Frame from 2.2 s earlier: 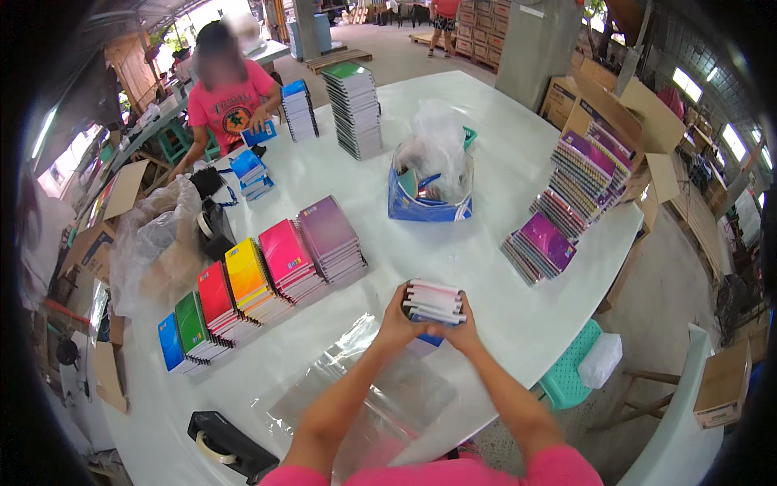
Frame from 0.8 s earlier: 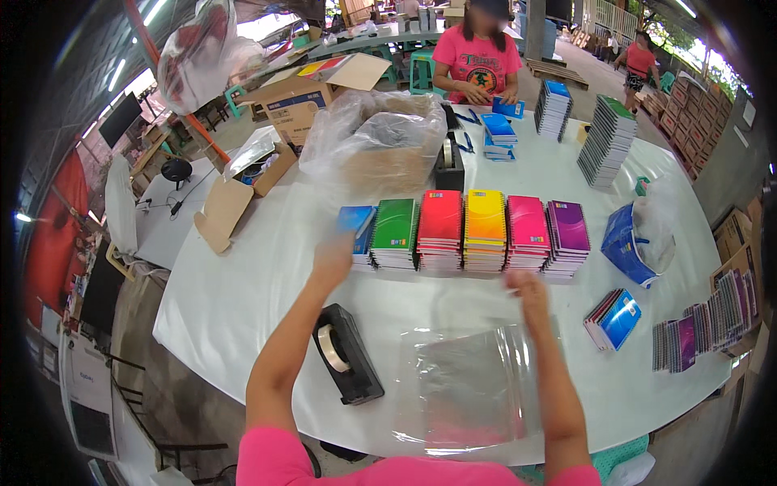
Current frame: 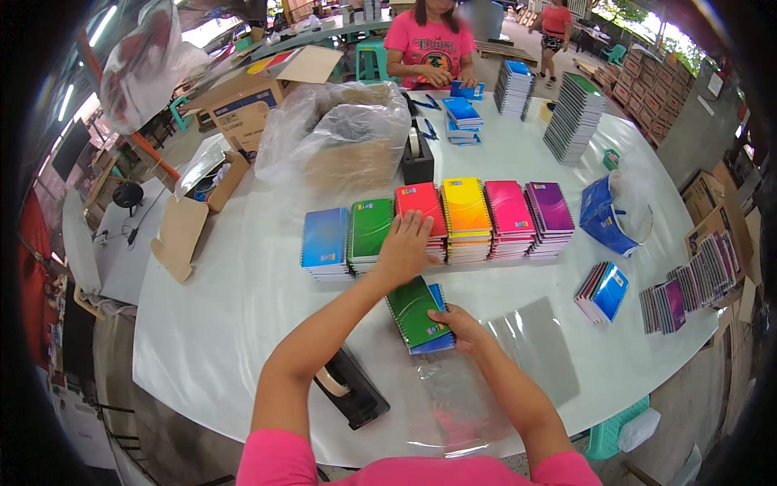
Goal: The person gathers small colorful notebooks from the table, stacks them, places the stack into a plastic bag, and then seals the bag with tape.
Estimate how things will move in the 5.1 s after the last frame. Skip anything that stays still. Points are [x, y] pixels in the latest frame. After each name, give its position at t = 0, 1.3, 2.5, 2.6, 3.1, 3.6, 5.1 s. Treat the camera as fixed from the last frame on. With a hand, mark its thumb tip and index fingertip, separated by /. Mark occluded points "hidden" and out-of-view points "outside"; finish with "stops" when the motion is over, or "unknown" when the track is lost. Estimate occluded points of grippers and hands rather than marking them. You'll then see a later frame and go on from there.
stack of spiral notebooks with purple cover: [420, 316] [517, 315] [556, 333] [552, 334] [560, 344] [572, 330] [616, 351]
left hand: [436, 252]/[430, 233] [496, 280]/[497, 264] [526, 259]/[527, 230] [532, 254]/[531, 233] [587, 332]/[590, 326] [570, 273]/[574, 264] [593, 370]/[607, 320]
right hand: [429, 313]/[422, 312] [524, 309]/[506, 299] [565, 325]/[543, 320] [561, 328]/[542, 324] [567, 327]/[547, 321] [591, 316]/[560, 316] [608, 375]/[630, 336]

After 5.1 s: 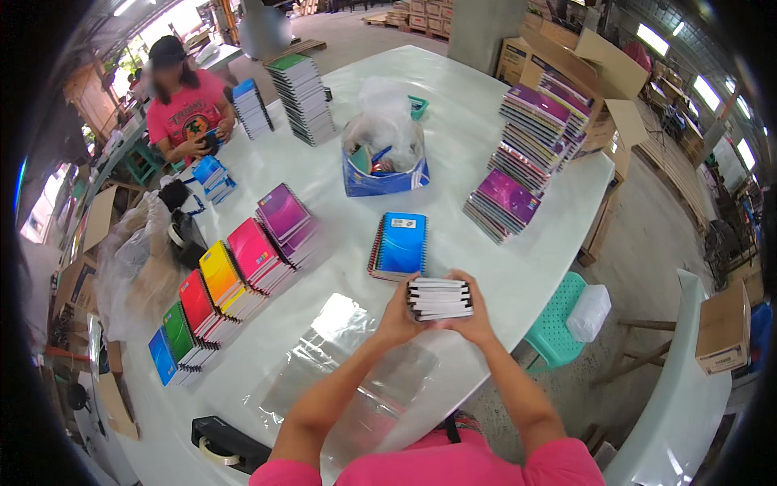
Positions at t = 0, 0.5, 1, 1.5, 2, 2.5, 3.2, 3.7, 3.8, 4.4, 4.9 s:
stack of spiral notebooks with purple cover: [438, 300] [443, 298] [393, 234] [403, 227] stops
stack of multicolored spiral notebooks: hidden hidden hidden hidden [241, 368] [259, 367] [286, 357] [283, 351] [294, 356] [315, 353] [348, 346]
left hand: [434, 327]/[414, 272] [433, 328]/[427, 287] [366, 227]/[359, 226] [172, 373]/[168, 365] [196, 350]/[185, 335] [209, 323]/[202, 309] [211, 319]/[202, 307] [242, 337]/[249, 324] [252, 324]/[259, 308] [239, 296]/[238, 283] [293, 294]/[293, 280]
right hand: [439, 332]/[458, 267] [436, 322]/[456, 271] [425, 236]/[422, 245] [332, 261]/[333, 253] [237, 367]/[240, 365] [262, 366]/[260, 362] [286, 335]/[283, 338] [285, 329]/[275, 329] [288, 342]/[280, 341] [311, 334]/[306, 334] [347, 314]/[331, 323]

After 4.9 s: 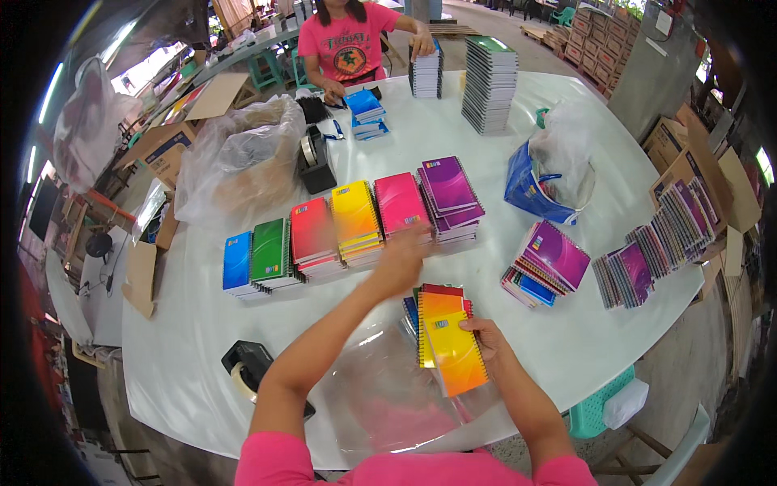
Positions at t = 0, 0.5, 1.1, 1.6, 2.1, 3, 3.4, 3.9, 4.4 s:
stack of multicolored spiral notebooks: [449, 340] [456, 323] [474, 318] [467, 309] [476, 333] [426, 373] [424, 389] [428, 384] [416, 361]
left hand: [426, 268]/[433, 255] [462, 270]/[453, 253] [464, 286]/[456, 274] [469, 328]/[483, 318] [452, 225]/[463, 212] [429, 401]/[403, 355] [433, 410]/[388, 364] [429, 397]/[403, 368] [430, 395]/[409, 367]
right hand: [467, 310]/[441, 311] [462, 306]/[447, 302] [492, 295]/[466, 296] [491, 287]/[461, 293] [484, 320]/[462, 318] [473, 377]/[449, 322] [435, 423]/[441, 343] [425, 410]/[436, 362] [426, 363]/[437, 360]

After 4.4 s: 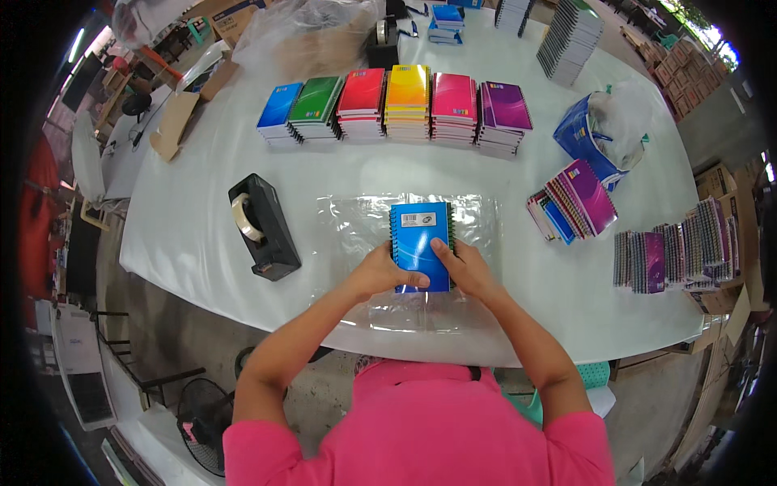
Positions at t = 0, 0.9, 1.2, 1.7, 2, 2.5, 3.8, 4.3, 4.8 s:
stack of multicolored spiral notebooks: [421, 247] [416, 255] [416, 255] [418, 252] [419, 263] [423, 257] stops
left hand: [424, 284]/[412, 252] [479, 320]/[471, 315] [472, 322]/[466, 319] [416, 236]/[398, 213] [453, 216]/[453, 199] [410, 222]/[422, 209] [425, 271]/[418, 260] [266, 241]/[261, 244] [258, 272]/[270, 275]
right hand: [431, 247]/[441, 257] [520, 225]/[505, 256] [527, 265]/[512, 297] [415, 282]/[422, 278] [408, 298]/[414, 282] [424, 293]/[423, 259] [417, 183]/[407, 163] [439, 262]/[432, 255] [430, 270]/[427, 244]

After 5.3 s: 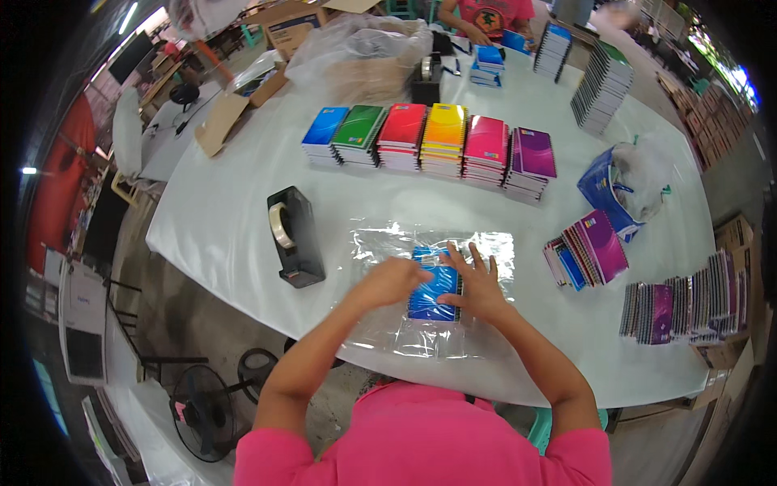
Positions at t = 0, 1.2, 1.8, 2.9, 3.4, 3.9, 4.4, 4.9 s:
stack of multicolored spiral notebooks: [435, 287] [428, 283] [435, 282] [422, 288] [429, 281] [431, 281] [429, 288] [416, 279]
clear plastic wrapping bag: [433, 289] [424, 295] [431, 291] [419, 296] [426, 291] [427, 291] [422, 298] [412, 291]
left hand: [422, 282]/[416, 277] [397, 300]/[398, 280] [423, 281]/[433, 270] [282, 288]/[276, 290] [279, 260]/[278, 272] [320, 257]/[312, 255] [434, 288]/[416, 269] [440, 379]/[443, 368]
right hand: [438, 305]/[447, 248] [440, 313]/[444, 293] [441, 286]/[443, 267] [442, 303]/[437, 296] [443, 303]/[440, 295] [445, 302]/[442, 294] [441, 302]/[441, 285] [407, 294]/[413, 233]

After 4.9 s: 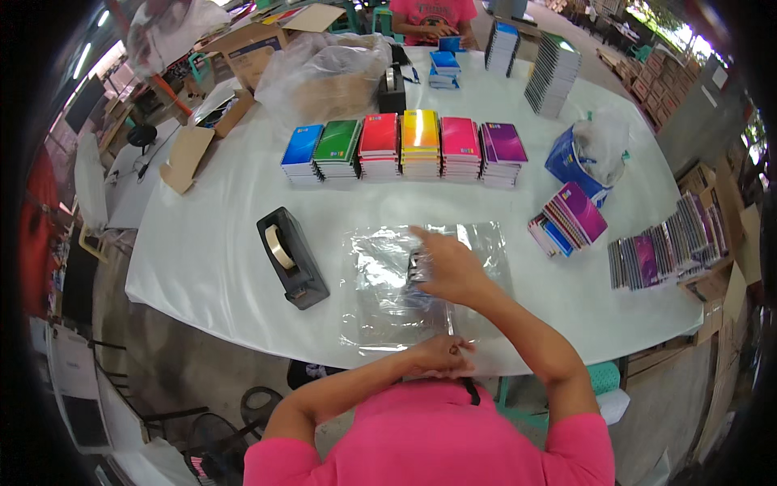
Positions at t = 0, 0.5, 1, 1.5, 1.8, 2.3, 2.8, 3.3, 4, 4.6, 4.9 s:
left hand: [467, 364]/[464, 355] [427, 265]/[421, 253] [396, 303]/[413, 288] [441, 313]/[430, 296] [370, 292]/[371, 267] [412, 304]/[424, 275] [424, 275]/[428, 269] [411, 250]/[428, 228] [425, 287]/[423, 248] [419, 302]/[423, 291] [422, 310]/[426, 298]
right hand: [419, 290]/[414, 232] [465, 248]/[441, 246] [446, 301]/[441, 273] [460, 311]/[468, 290] [444, 303]/[435, 287] [443, 309]/[440, 287] [446, 302]/[432, 283] [446, 300]/[438, 291] [437, 280]/[444, 266] [450, 289]/[439, 274] [441, 296]/[425, 279]

